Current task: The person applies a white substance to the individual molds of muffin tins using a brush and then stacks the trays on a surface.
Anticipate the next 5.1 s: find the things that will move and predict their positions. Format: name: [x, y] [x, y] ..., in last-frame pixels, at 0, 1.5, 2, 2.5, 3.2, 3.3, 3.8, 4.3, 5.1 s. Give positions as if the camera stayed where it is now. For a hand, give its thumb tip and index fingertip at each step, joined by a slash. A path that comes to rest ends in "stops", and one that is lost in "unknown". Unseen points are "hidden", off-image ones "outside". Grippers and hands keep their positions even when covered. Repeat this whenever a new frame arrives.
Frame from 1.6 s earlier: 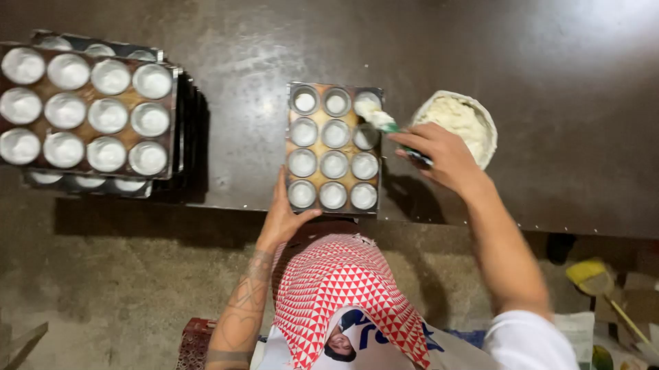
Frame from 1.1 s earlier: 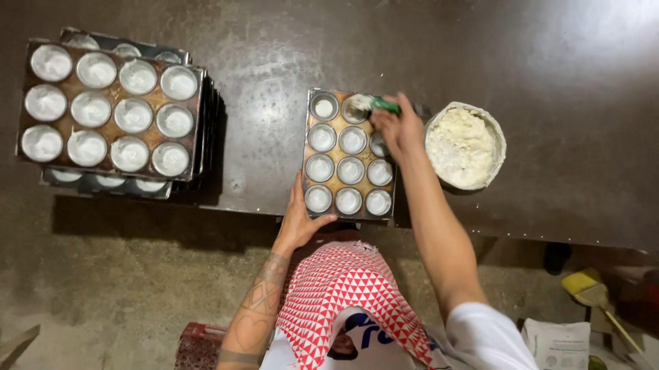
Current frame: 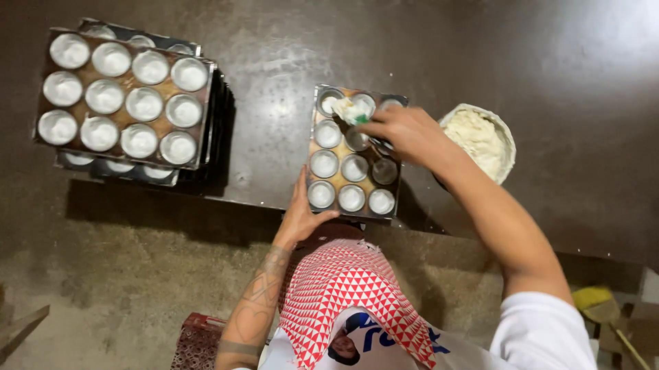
green-handled brush: [361, 119] [416, 178] [449, 185] [420, 184] [483, 174] [490, 160] [430, 194] [405, 192] [448, 175]
twelve-cup metal muffin tin: [356, 152] [360, 147] [213, 116] [160, 88] [117, 88] stops
left hand: [339, 215]/[301, 165] [309, 192]/[306, 180] [142, 190]/[144, 178] [81, 146]/[89, 139] [339, 206]/[304, 163] [337, 204]/[302, 158] [332, 208]/[299, 161] [334, 206]/[301, 159] [337, 207]/[304, 158]
right hand: [391, 143]/[359, 128] [454, 193]/[431, 180] [483, 205]/[462, 185] [455, 199]/[434, 183] [490, 179]/[490, 177] [492, 164]/[494, 161] [454, 225]/[438, 202] [429, 185]/[411, 186] [456, 193]/[455, 180]

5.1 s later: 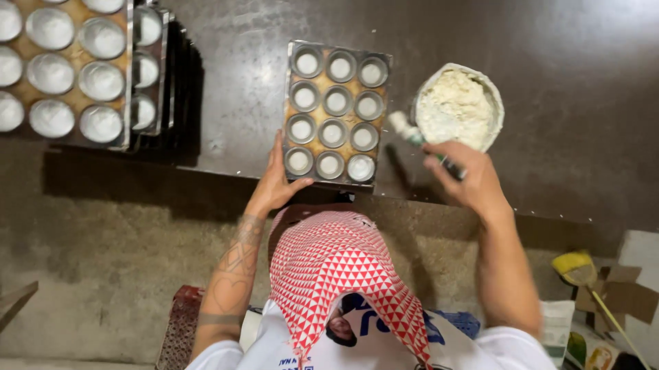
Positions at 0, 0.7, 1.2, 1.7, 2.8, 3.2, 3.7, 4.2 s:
green-handled brush: [423, 144] [380, 168] [450, 114] [320, 182] [444, 106] [392, 148] [406, 141] [452, 101]
right hand: [432, 162]/[431, 149] [408, 172]/[389, 166] [447, 114]/[451, 108] [350, 204]/[326, 196] [444, 109]/[447, 103] [404, 172]/[397, 157] [437, 147]/[415, 141] [453, 98]/[452, 100]

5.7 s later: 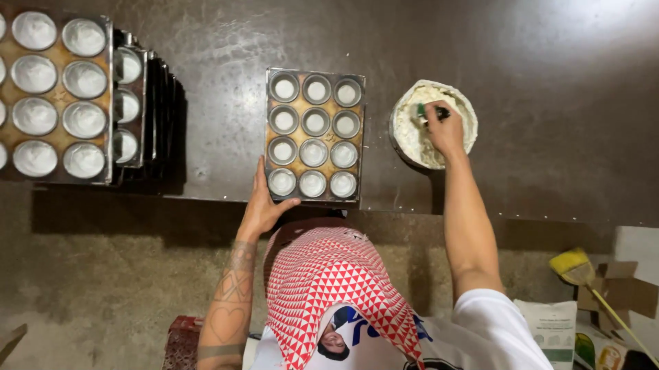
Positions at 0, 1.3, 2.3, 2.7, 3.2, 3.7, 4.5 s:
green-handled brush: [426, 111] [462, 157] [352, 112] [440, 177] [466, 202] [469, 208] [389, 155]
left hand: [300, 203]/[258, 157] [300, 204]/[259, 159] [300, 202]/[258, 156] [311, 191]/[281, 147] [382, 165]/[375, 131] [412, 194]/[410, 149] [264, 187]/[226, 163]
right hand: [430, 106]/[433, 107] [474, 158]/[471, 158] [348, 105]/[349, 110] [468, 185]/[450, 175] [490, 213]/[475, 203] [490, 217]/[477, 208] [398, 172]/[397, 159]

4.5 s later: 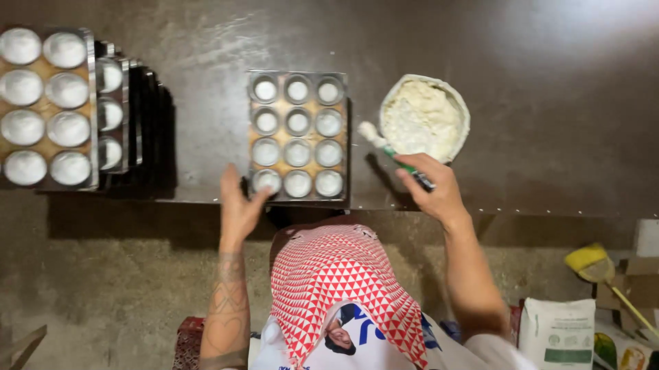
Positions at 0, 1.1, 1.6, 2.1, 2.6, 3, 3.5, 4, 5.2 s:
green-handled brush: [392, 154] [457, 130] [353, 139] [295, 109] [445, 153] [462, 146] [344, 104] [452, 139] [331, 81]
left hand: [269, 188]/[232, 166] [289, 197]/[257, 161] [293, 202]/[253, 161] [301, 202]/[261, 164] [295, 201]/[257, 161] [296, 202]/[262, 155] [295, 206]/[256, 163] stops
right hand: [401, 172]/[400, 158] [464, 127]/[464, 129] [367, 163]/[361, 145] [292, 91]/[293, 106] [454, 152]/[450, 155] [471, 141]/[467, 144] [350, 112]/[338, 100] [467, 140]/[458, 135] [352, 65]/[335, 73]

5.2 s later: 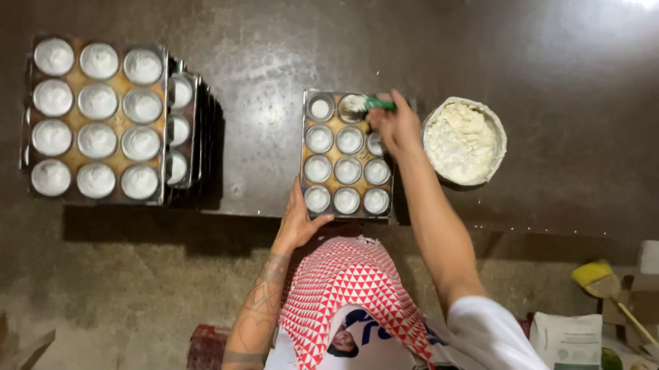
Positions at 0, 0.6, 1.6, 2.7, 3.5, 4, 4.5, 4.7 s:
green-handled brush: [373, 103] [504, 157] [350, 118] [424, 231] [389, 237] [486, 223] [460, 222] [460, 222]
twelve-cup metal muffin tin: [349, 155] [349, 155] [349, 155] [314, 158] [62, 150] [60, 171] stops
left hand: [332, 217]/[296, 174] [332, 219]/[301, 172] [329, 220]/[293, 175] [276, 209]/[275, 190] [173, 168]/[147, 166] [175, 188]/[144, 190] [205, 203]/[147, 209] [193, 197]/[130, 201]
right hand: [395, 89]/[377, 95] [489, 154]/[487, 155] [386, 121]/[373, 119] [482, 221]/[461, 204] [452, 216]/[432, 203] [511, 218]/[498, 204] [442, 228]/[431, 221] [433, 219]/[425, 211]

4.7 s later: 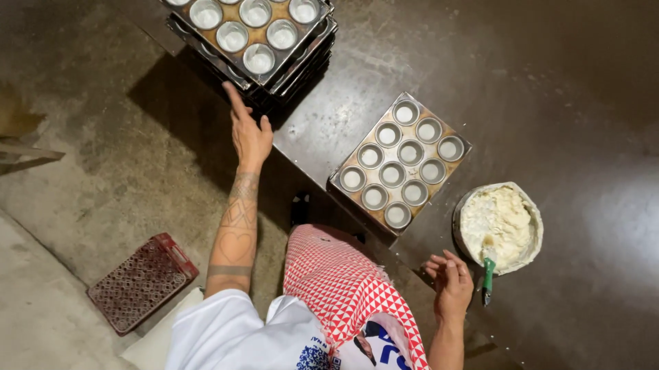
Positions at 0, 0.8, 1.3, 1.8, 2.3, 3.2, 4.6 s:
twelve-cup metal muffin tin: [245, 12] [245, 12] [245, 12] [245, 12] [307, 57] [338, 69] [307, 139]
stack of metal muffin tins: [252, 41] [252, 41] [252, 41] [252, 41] [317, 84] [353, 93] [313, 148]
left hand: [265, 119]/[222, 88] [291, 143]/[267, 114] [304, 155]/[294, 138] [245, 118]/[264, 119] [270, 135]/[290, 134] [301, 132]/[313, 126] [288, 213]/[290, 207]
right hand: [451, 262]/[446, 253] [422, 243]/[420, 235] [392, 232]/[390, 222] [409, 146]/[397, 140] [391, 34]/[372, 51] unknown

